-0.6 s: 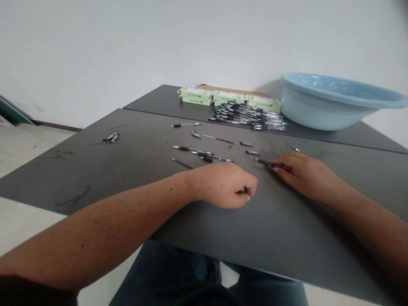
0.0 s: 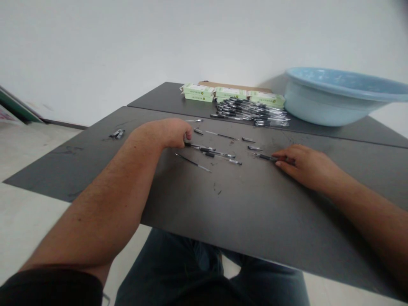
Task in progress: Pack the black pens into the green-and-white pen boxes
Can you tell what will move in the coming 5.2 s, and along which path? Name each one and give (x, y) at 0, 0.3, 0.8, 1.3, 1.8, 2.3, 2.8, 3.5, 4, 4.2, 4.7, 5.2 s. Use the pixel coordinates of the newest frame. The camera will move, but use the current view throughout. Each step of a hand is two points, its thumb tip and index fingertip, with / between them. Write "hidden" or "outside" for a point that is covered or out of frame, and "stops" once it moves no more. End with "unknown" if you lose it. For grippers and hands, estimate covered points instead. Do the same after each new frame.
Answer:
black gel pen: (200, 147) (201, 146) (263, 158) (268, 163) (276, 164) (278, 164) (280, 168) (278, 171) (279, 161) (288, 151) (297, 146) (299, 149)
pen cap with black clip: (255, 149) (255, 149) (255, 149) (255, 149) (255, 149) (255, 149) (255, 149) (255, 149) (255, 149) (255, 149) (255, 149) (247, 143)
left hand: (177, 144)/(189, 141) (182, 143)/(186, 143) (234, 152)/(238, 151) (246, 162)/(250, 159) (247, 158)/(246, 158) (249, 160)/(248, 159) (252, 162)/(251, 161) (257, 166)/(255, 169) (239, 152)/(242, 145) (233, 146)/(233, 145) (250, 145)/(251, 145) (239, 142)/(239, 141)
right hand: (278, 161)/(271, 158) (278, 161)/(272, 156) (271, 168)/(265, 147) (277, 170)/(266, 165) (281, 168)/(268, 168) (278, 168)/(271, 169) (276, 171)/(270, 175) (276, 173)/(273, 172) (277, 164)/(274, 169) (285, 151)/(283, 158) (291, 146)/(287, 152) (289, 150)/(283, 151)

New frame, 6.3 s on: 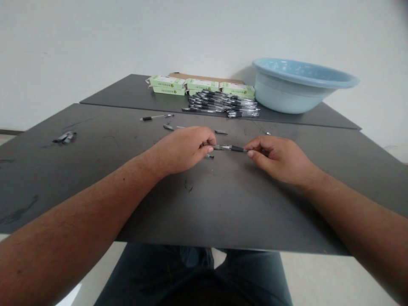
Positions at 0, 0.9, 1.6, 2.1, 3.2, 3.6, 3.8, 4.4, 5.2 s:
black gel pen: (247, 151) (245, 155) (242, 155) (252, 119) (198, 111) hidden hidden hidden hidden
black gel pen: hidden hidden hidden hidden hidden (189, 149) (189, 149) (223, 139) (231, 153)
left hand: (209, 148)/(211, 147) (218, 153)/(218, 152) (217, 152)/(217, 150) (210, 145)/(211, 146) (198, 132)/(198, 136) (164, 116)/(172, 116) (162, 117)/(171, 117) (202, 133)/(205, 136) (212, 146)/(207, 147)
right hand: (250, 154)/(244, 153) (247, 156)/(240, 157) (244, 158)/(237, 158) (254, 122)/(247, 120) (205, 108)/(201, 109) (200, 136)/(196, 135) (196, 149)/(192, 147) (227, 141)/(220, 140) (233, 156)/(227, 154)

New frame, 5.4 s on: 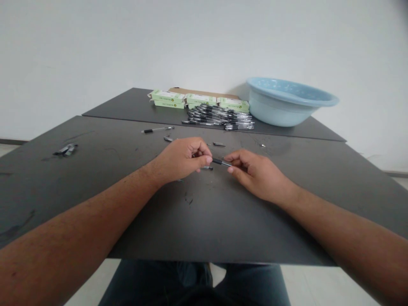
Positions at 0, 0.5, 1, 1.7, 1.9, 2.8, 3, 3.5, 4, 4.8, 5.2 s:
black gel pen: (229, 165) (231, 166) (231, 165) (232, 164) (235, 162) (245, 149) (241, 154) (238, 158) (235, 160) stops
pen cap with black clip: (168, 139) (168, 139) (168, 139) (168, 139) (168, 139) (205, 150) (205, 150) (207, 154) (211, 160) (212, 159) hidden
left hand: (211, 160)/(207, 160) (212, 162)/(209, 162) (213, 162)/(209, 163) (197, 146)/(198, 143) (168, 131)/(173, 129) (203, 153)/(204, 151) (201, 151)/(204, 149) (205, 157)/(208, 154) (210, 162)/(211, 161) (211, 160)/(212, 159) (209, 157)/(208, 146)
right hand: (231, 168)/(225, 163) (232, 167)/(228, 169) (231, 169)/(227, 169) (232, 167)/(229, 166) (234, 165)/(231, 163) (246, 153)/(241, 150) (244, 156)/(238, 155) (240, 159)/(234, 158) (237, 162)/(231, 162) stops

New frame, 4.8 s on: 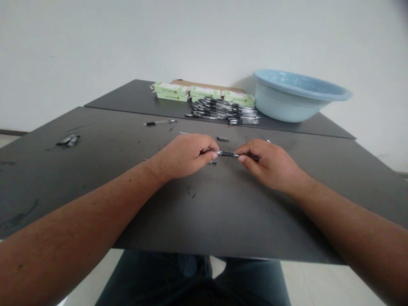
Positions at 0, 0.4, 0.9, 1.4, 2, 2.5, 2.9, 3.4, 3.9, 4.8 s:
black gel pen: (239, 156) (240, 155) (247, 106) (224, 97) hidden hidden hidden hidden hidden hidden
clear pen barrel with black grip: (201, 160) (201, 160) (201, 160) (201, 160) (201, 160) (201, 160) (201, 160) (199, 160) (207, 165) (232, 181)
left hand: (215, 154)/(216, 154) (213, 151)/(212, 140) (208, 144)/(207, 139) (197, 136)/(200, 135) (178, 122)/(183, 121) (171, 117)/(176, 115) (165, 111)/(171, 108) (167, 114)/(173, 113) (170, 117)/(176, 115) (141, 97)/(148, 89)
right hand: (241, 157)/(234, 157) (242, 157)/(235, 157) (246, 108)/(243, 109) (223, 98)/(221, 97) (253, 147)/(246, 143) (241, 138)/(235, 134) (247, 150)/(240, 147) (201, 165)/(198, 159) (212, 167)/(207, 164) (238, 182)/(229, 177)

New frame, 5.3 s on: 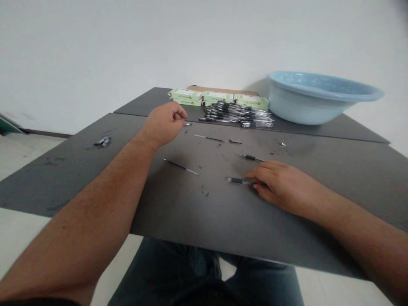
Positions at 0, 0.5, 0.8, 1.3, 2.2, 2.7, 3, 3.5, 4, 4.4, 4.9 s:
black gel pen: (259, 160) (259, 160) (259, 160) (259, 160) (259, 160) (274, 149) (276, 148) (278, 148) (298, 140) (302, 140) (292, 143)
clear pen barrel with black grip: (248, 183) (249, 180) (243, 172) stops
left hand: (181, 123)/(185, 119) (183, 140)/(188, 140) (185, 141)/(189, 141) (184, 128)/(186, 126) (173, 111)/(177, 105) (166, 103)/(168, 97) (167, 105)/(172, 100) (170, 107)/(174, 102) (175, 110)/(177, 104) (176, 110)/(179, 105) (180, 113)/(182, 109)
right hand: (256, 184)/(246, 181) (256, 182)/(247, 180) (248, 175)/(242, 174) (275, 151)/(269, 147) (264, 158)/(256, 154) (273, 151)/(265, 147) (277, 152)/(267, 148) (277, 152)/(269, 147) (288, 143)/(282, 138) (292, 142)/(287, 140) (281, 144)/(282, 145)

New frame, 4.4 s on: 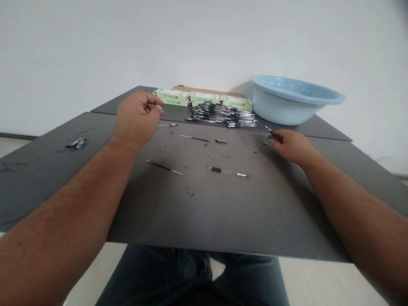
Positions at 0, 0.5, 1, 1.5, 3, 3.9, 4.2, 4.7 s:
black gel pen: (280, 139) (273, 142) (270, 141) (243, 150) (244, 154) (242, 159) stops
small silver pen tip: (265, 144) (263, 144) (252, 147) (227, 154) (221, 149) (223, 156) stops
left hand: (160, 110)/(163, 104) (164, 113)/(166, 109) (178, 124)/(182, 122) (232, 157)/(237, 155) (216, 150)/(215, 149) (221, 157)/(221, 157) stops
right hand: (274, 142)/(269, 140) (265, 143)/(265, 144) (260, 141)/(259, 142) (233, 156)/(232, 157) (243, 157)/(232, 152) (239, 162)/(236, 161) stops

